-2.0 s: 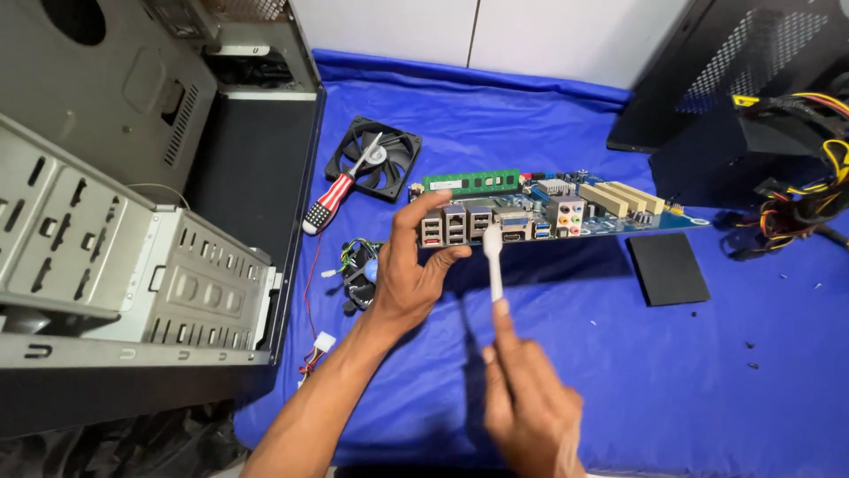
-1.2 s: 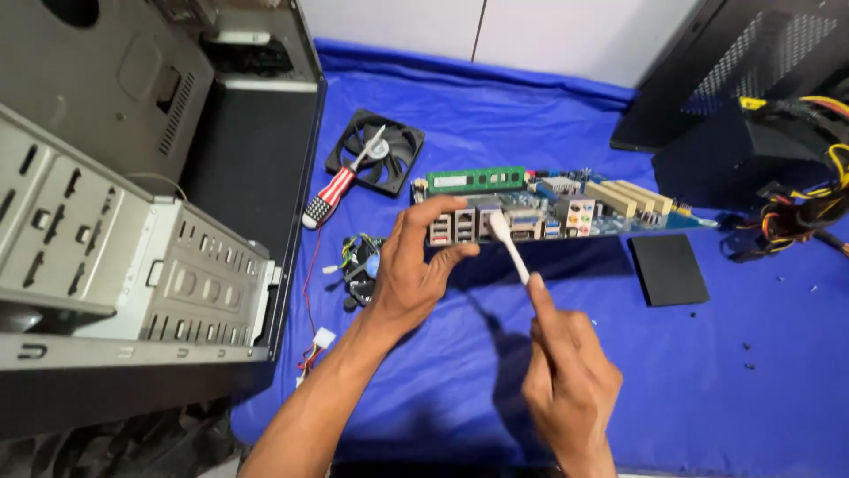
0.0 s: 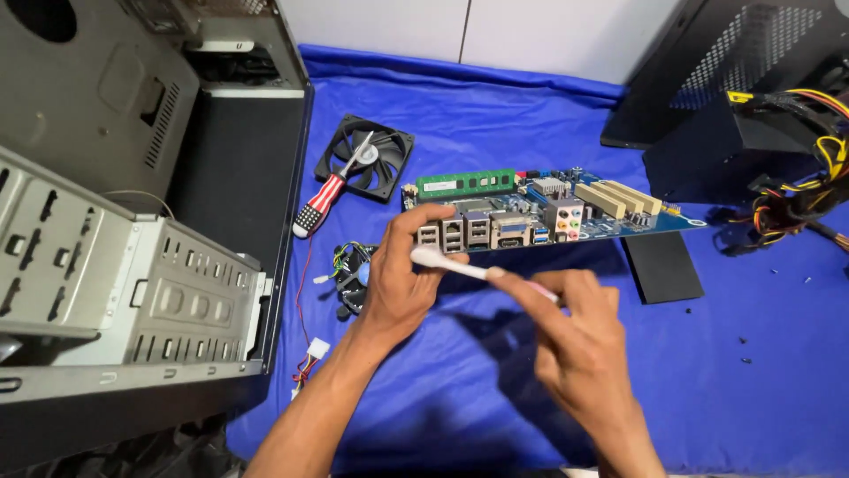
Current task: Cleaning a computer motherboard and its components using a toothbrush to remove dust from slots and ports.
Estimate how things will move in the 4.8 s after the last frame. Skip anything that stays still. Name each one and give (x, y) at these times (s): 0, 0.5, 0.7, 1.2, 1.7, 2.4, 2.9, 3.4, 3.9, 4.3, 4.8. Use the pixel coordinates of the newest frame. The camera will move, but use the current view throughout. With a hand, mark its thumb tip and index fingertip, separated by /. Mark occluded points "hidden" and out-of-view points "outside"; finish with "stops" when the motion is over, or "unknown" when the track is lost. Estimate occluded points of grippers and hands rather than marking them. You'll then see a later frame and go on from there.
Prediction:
blue computer motherboard: (545, 211) (548, 214) (543, 210) (542, 198) (528, 178) (525, 201) (526, 190) (528, 192) (528, 189) (529, 196) (536, 197)
white and pink toothbrush: (488, 275) (502, 273) (537, 257) (549, 176) (498, 206) (522, 188) (500, 213) (518, 199) (504, 204) (521, 243) (532, 232)
left hand: (463, 255)/(443, 212) (458, 255)/(442, 213) (462, 259)/(441, 213) (462, 229)/(443, 178) (465, 228)/(438, 179) (461, 243)/(440, 192) stops
right hand: (551, 318)/(499, 276) (552, 316)/(516, 275) (598, 280)/(554, 256) (575, 176)/(563, 164) (521, 203)/(514, 194) (539, 178)/(542, 170) (519, 212)/(513, 200) (539, 194)/(532, 184) (556, 218)/(519, 196) (571, 262)/(541, 236) (576, 238)/(550, 224)

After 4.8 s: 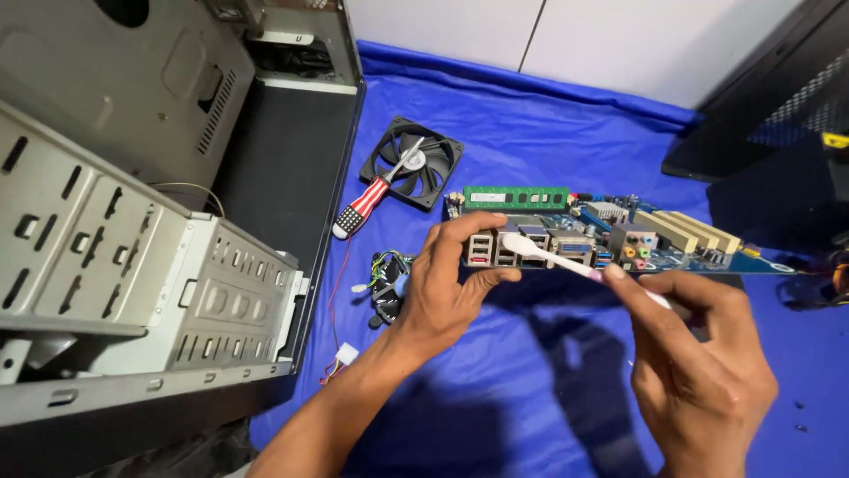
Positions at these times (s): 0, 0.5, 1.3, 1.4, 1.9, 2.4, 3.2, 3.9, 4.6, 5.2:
white and pink toothbrush: (594, 275) (539, 294) (534, 315) (529, 317) (551, 311) (541, 319) (649, 325) (634, 341) (605, 324) (635, 337)
right hand: (643, 288)/(618, 271) (604, 335)/(556, 298) (546, 343)/(543, 319) (539, 343)/(539, 320) (560, 340)/(567, 311) (558, 347)/(556, 318) (657, 360)/(670, 329) (636, 374)/(652, 344) (604, 357)/(622, 326) (633, 366)/(651, 336)

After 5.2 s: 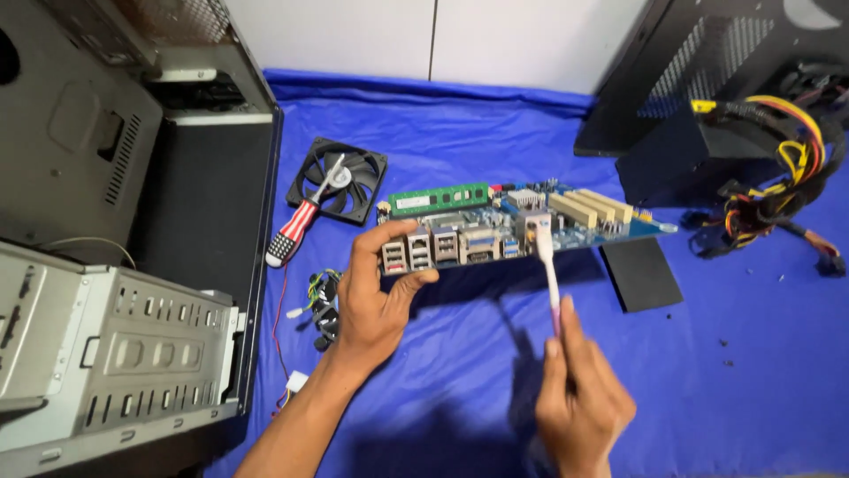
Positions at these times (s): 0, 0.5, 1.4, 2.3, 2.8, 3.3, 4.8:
white and pink toothbrush: (556, 309) (553, 283) (616, 264) (611, 247) (621, 252) (606, 269) (529, 303)
right hand: (559, 337)/(568, 305) (555, 313)/(567, 279) (644, 273)/(635, 247) (639, 253)/(625, 244) (647, 261)/(644, 248) (627, 272)/(628, 261) (532, 332)/(542, 311)

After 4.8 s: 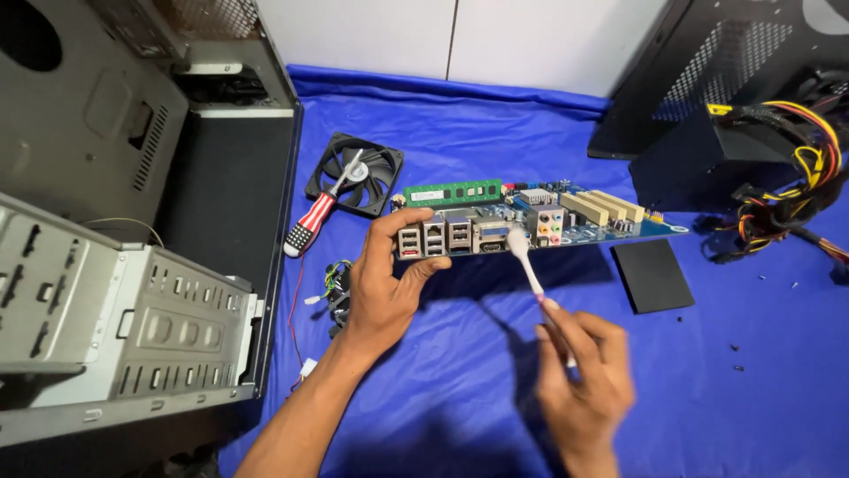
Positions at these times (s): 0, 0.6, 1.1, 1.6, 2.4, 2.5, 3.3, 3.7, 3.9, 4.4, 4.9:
white and pink toothbrush: (541, 297) (549, 273) (564, 267) (578, 262) (519, 288) (505, 318) (501, 286) (479, 291) (469, 304) (465, 305) (495, 272)
right hand: (543, 325)/(554, 305) (600, 299)/(571, 273) (610, 283)/(585, 270) (613, 275)/(600, 262) (523, 325)/(531, 300) (509, 344)/(518, 326) (499, 322)/(512, 299) (477, 330)/(487, 302) (470, 340)/(479, 312) (469, 346)/(475, 317) (546, 299)/(513, 272)

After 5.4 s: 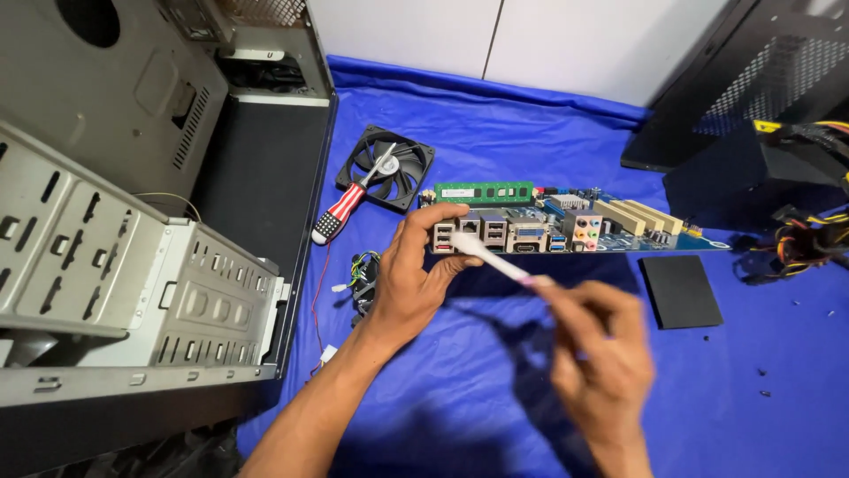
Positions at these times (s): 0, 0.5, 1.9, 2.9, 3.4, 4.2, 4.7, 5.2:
white and pink toothbrush: (527, 280) (581, 287) (538, 311) (544, 276) (566, 289) (529, 266) (595, 281) (645, 283)
right hand: (568, 316)/(546, 285) (613, 315)/(603, 291) (532, 350)/(549, 322) (590, 310)/(564, 278) (585, 315)/(583, 293) (572, 301)/(546, 266) (621, 305)/(613, 283) (667, 305)/(657, 285)

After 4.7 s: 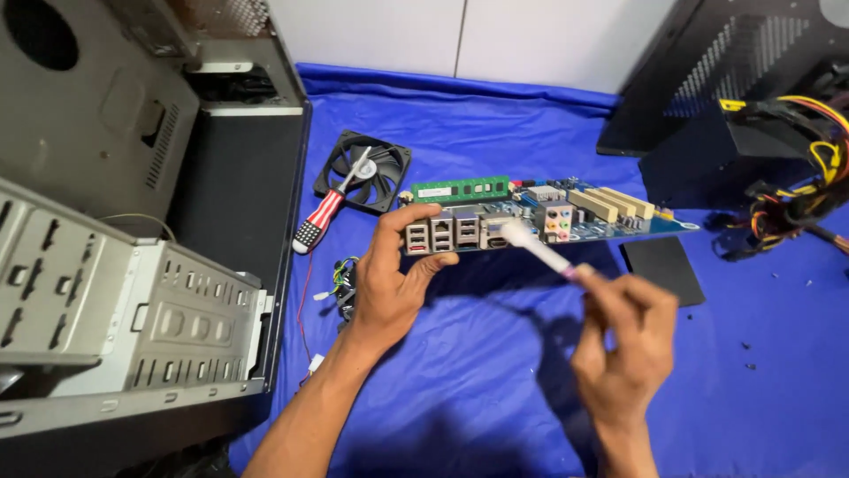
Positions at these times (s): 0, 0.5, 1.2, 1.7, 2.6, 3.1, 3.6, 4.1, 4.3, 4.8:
white and pink toothbrush: (569, 271) (617, 269) (625, 256) (629, 257) (560, 275) (514, 291) (507, 293) (517, 308) (502, 292) (483, 309)
right hand: (596, 293)/(586, 272) (641, 290)/(628, 270) (643, 276)/(641, 257) (642, 275)/(649, 258) (585, 298)/(577, 277) (511, 324)/(521, 303) (501, 325)/(514, 305) (506, 341)/(525, 321) (495, 325)/(509, 304) (483, 339)/(491, 317)

